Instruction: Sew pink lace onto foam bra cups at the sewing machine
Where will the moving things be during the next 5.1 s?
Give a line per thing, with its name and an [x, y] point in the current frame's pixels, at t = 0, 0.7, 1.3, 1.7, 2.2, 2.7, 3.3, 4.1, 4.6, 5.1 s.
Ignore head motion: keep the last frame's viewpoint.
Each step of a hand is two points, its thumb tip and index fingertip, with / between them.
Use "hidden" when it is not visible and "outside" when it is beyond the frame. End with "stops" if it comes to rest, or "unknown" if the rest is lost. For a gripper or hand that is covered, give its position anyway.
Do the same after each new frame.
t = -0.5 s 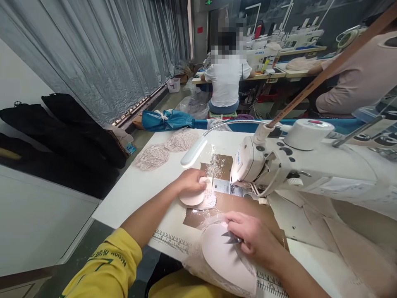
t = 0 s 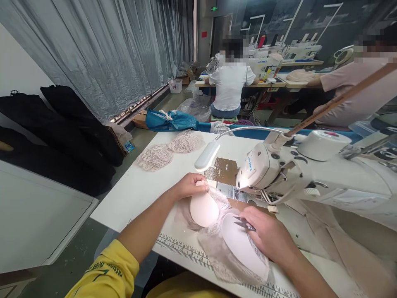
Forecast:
joined pair of pink lace bra cups: [222, 228] [219, 233] [223, 234] [223, 234] [223, 236] [224, 236] [224, 237] [224, 241] [226, 239] [187, 220]
black thread snips: [246, 224] [231, 210] [231, 208] [231, 207] [232, 216] [234, 208] [232, 212] [225, 208] [284, 256] hidden
left hand: [210, 188]/[206, 189] [224, 215]/[219, 207] [223, 210]/[223, 212] [224, 211]/[223, 214] [203, 204]/[202, 203] [221, 209]/[217, 209] [224, 211]/[218, 214] [225, 217]/[211, 215] [208, 218]/[217, 207] [172, 196]/[168, 197]
right hand: [252, 226]/[239, 223] [223, 206]/[220, 213] [228, 210]/[222, 204] [228, 207]/[225, 206] [224, 211]/[230, 223] [226, 205]/[221, 205] [225, 210]/[221, 209] [221, 208]/[221, 213] [266, 257]/[267, 253] unknown

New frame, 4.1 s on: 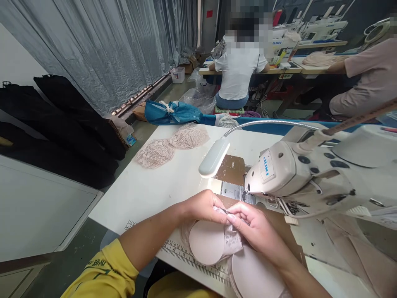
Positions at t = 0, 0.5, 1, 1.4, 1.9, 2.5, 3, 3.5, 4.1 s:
joined pair of pink lace bra cups: [231, 254] [232, 246] [189, 228] [161, 141] [168, 144] [172, 147] stops
black thread snips: [232, 214] [297, 270] hidden hidden hidden outside hidden outside [222, 266]
foam bra cup with pink lace: hidden hidden hidden hidden hidden hidden outside [274, 249] [199, 214]
foam bra cup with pink lace: hidden hidden hidden hidden hidden outside outside outside [202, 279]
left hand: [232, 224]/[215, 220] [213, 223]/[223, 209] [172, 198]/[167, 200] [148, 138]/[151, 136] [170, 166]/[170, 152] [278, 274]/[287, 260] outside [187, 277]/[203, 295] [212, 278]/[218, 256]
right hand: [228, 213]/[227, 219] [277, 268]/[278, 261] unknown

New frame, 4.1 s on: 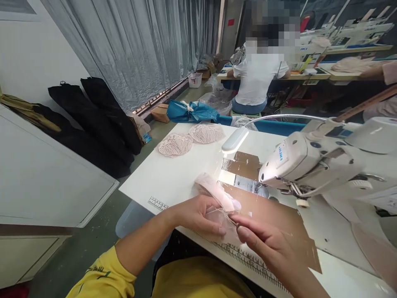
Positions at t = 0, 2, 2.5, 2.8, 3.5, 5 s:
black thread snips: [237, 223] [340, 264] stops
foam bra cup with pink lace: [215, 193] [272, 260] [251, 276] [254, 259] [265, 245] [241, 255]
foam bra cup with pink lace: [220, 230] [183, 178] stops
left hand: [227, 235]/[231, 226] [214, 218]/[217, 222] [244, 278]/[255, 227] [226, 257]/[235, 250] [215, 212]/[239, 219] [242, 247]/[239, 244]

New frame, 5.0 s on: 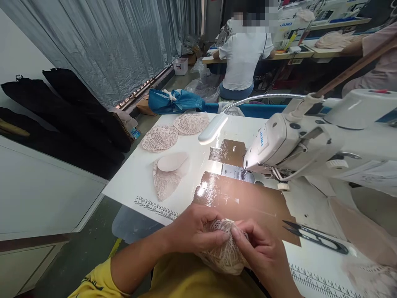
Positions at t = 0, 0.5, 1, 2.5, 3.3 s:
foam bra cup with pink lace: [223, 247] [224, 248] [231, 251] [225, 193] [225, 174]
left hand: [226, 238]/[224, 234] [226, 233]/[223, 234] [236, 242]/[228, 235] [239, 189]/[243, 189] [237, 182]/[242, 178]
right hand: [233, 228]/[235, 242] [233, 229]/[234, 239] [236, 228]/[240, 239] [256, 198]/[240, 192] [255, 193]/[241, 184]

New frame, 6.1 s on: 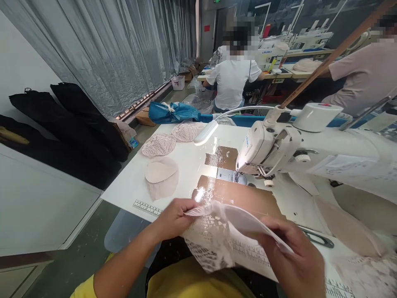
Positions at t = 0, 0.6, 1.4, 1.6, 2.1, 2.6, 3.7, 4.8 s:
foam bra cup with pink lace: [234, 232] [233, 244] [224, 234] [226, 233] [221, 244] [216, 242] hidden [216, 180]
left hand: [201, 213]/[204, 220] [213, 242]/[221, 226] [215, 231]/[226, 218] [218, 256]/[224, 242] [219, 251]/[217, 231] [219, 240]/[219, 227] unknown
right hand: [257, 231]/[258, 227] [237, 240]/[250, 235] [235, 230]/[238, 243] [250, 226]/[248, 234] [222, 235]/[223, 235] [226, 223]/[229, 233] [263, 206]/[260, 213] [252, 198]/[235, 186]

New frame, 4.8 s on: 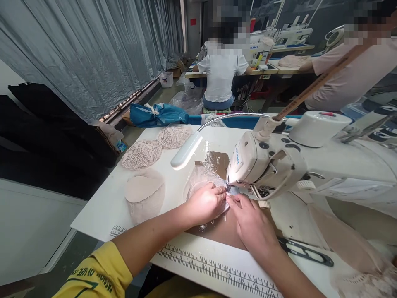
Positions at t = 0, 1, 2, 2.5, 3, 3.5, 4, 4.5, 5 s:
foam bra cup with pink lace: [206, 190] [206, 184] [209, 237] [209, 238] [217, 239] [217, 230] [209, 218] [204, 206] [206, 208]
left hand: [226, 203]/[227, 200] [215, 194]/[223, 186] [213, 213]/[214, 202] [217, 208]/[208, 201] [218, 222]/[222, 215] [223, 211]/[229, 197] [219, 204]/[230, 193] [220, 215]/[215, 216] [215, 215]/[218, 216]
right hand: [245, 212]/[227, 198] [243, 210]/[227, 200] [240, 217]/[226, 216] [239, 216]/[226, 215] [244, 215]/[233, 217] [246, 209]/[231, 200] [245, 207]/[232, 198] [249, 211]/[235, 202] [246, 232]/[229, 224]

